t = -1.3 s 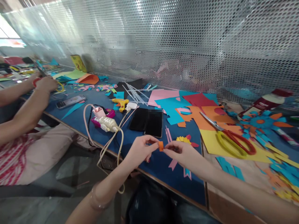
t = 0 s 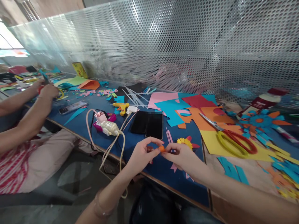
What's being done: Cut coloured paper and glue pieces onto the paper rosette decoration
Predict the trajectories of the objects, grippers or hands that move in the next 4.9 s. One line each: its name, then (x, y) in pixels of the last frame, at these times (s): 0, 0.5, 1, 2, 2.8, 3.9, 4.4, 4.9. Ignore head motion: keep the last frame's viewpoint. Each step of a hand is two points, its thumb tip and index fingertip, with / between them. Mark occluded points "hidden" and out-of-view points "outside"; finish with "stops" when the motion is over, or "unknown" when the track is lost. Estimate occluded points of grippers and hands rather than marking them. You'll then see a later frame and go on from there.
small orange paper strip: (162, 149) (161, 151) (162, 160) (164, 157) (165, 163) (152, 138) (155, 148) (154, 149)
yellow hot glue gun: (121, 107) (121, 107) (121, 107) (121, 107) (121, 107) (121, 107) (122, 99) (122, 92)
left hand: (162, 148)/(162, 145) (162, 149)/(161, 148) (160, 158)/(162, 158) (164, 155)/(163, 155) (166, 163)/(168, 159) (152, 136)/(153, 138) unknown
right hand: (161, 151)/(165, 157) (162, 155)/(164, 157) (166, 164)/(164, 161) (166, 161)/(169, 164) (170, 164)/(170, 170) (152, 143)/(151, 142) (159, 152)/(161, 152) (170, 130)/(168, 136)

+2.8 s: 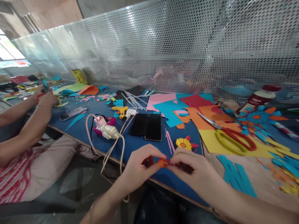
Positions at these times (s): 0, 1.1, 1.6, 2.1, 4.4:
small orange paper strip: (163, 163) (150, 139) (154, 149) stops
yellow hot glue gun: (121, 110) (121, 110) (120, 103) (120, 96) hidden
left hand: (164, 163)/(166, 160) (150, 138)/(151, 139) unknown
right hand: (168, 164)/(169, 170) (150, 145)/(150, 143) (158, 153)/(160, 153) (168, 131)/(166, 136) unknown

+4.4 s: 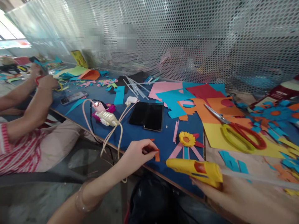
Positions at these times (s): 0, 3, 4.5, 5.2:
small orange paper strip: (157, 155) (141, 150) (170, 152) (172, 154)
left hand: (157, 152)/(158, 152) (140, 147)/(139, 146) (168, 151)/(167, 142) (171, 152)/(169, 144)

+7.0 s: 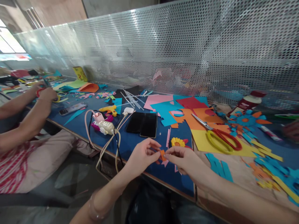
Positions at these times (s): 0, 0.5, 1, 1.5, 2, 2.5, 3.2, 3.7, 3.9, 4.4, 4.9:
small orange paper strip: (163, 155) (163, 156) (163, 157) (164, 156) (164, 156) (161, 155) (166, 160) (165, 156) (165, 157) (167, 160) (168, 164)
left hand: (162, 152)/(160, 147) (162, 153)/(160, 147) (160, 155)/(161, 149) (161, 155)/(161, 149) (161, 155)/(162, 149) (158, 154)/(162, 150) (163, 158)/(170, 155) (162, 155)/(166, 151) (162, 155)/(166, 152) (161, 160)/(168, 157) (162, 165)/(167, 161)
right hand: (163, 153)/(165, 157) (166, 153)/(167, 154) (164, 159)/(165, 161) (165, 160)/(165, 163) (164, 161)/(165, 164) (165, 156)/(165, 161) (175, 160)/(172, 156) (172, 165)/(171, 156) (171, 163)/(170, 158) (168, 162)/(168, 161) (175, 171)/(174, 161)

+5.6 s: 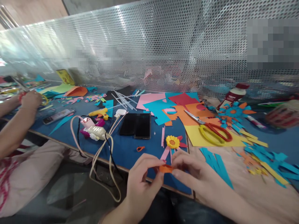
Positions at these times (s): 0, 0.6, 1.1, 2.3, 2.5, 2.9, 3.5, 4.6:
left hand: (160, 170)/(165, 167) (161, 169)/(167, 164) (163, 168)/(169, 165) (162, 169)/(170, 163) (162, 168)/(169, 163) (162, 167)/(170, 162) (164, 168)/(172, 163) (165, 175)/(170, 164)
right hand: (172, 166)/(173, 172) (173, 163)/(175, 169) (175, 162)/(178, 171) (174, 169)/(176, 172) (177, 167)/(177, 173) (178, 165)/(177, 172) (177, 168)/(177, 174) (175, 169)/(174, 173)

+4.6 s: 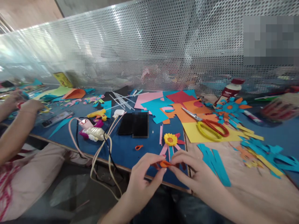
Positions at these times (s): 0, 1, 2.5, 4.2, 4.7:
small orange paper strip: (165, 164) (170, 169) (188, 145) (144, 144) (142, 145)
left hand: (161, 171)/(166, 160) (163, 176)/(171, 171) (135, 204)/(142, 206) unknown
right hand: (171, 165)/(170, 169) (175, 169)/(172, 173) (189, 149)/(189, 153) (148, 145)/(150, 145) (149, 156)/(155, 154)

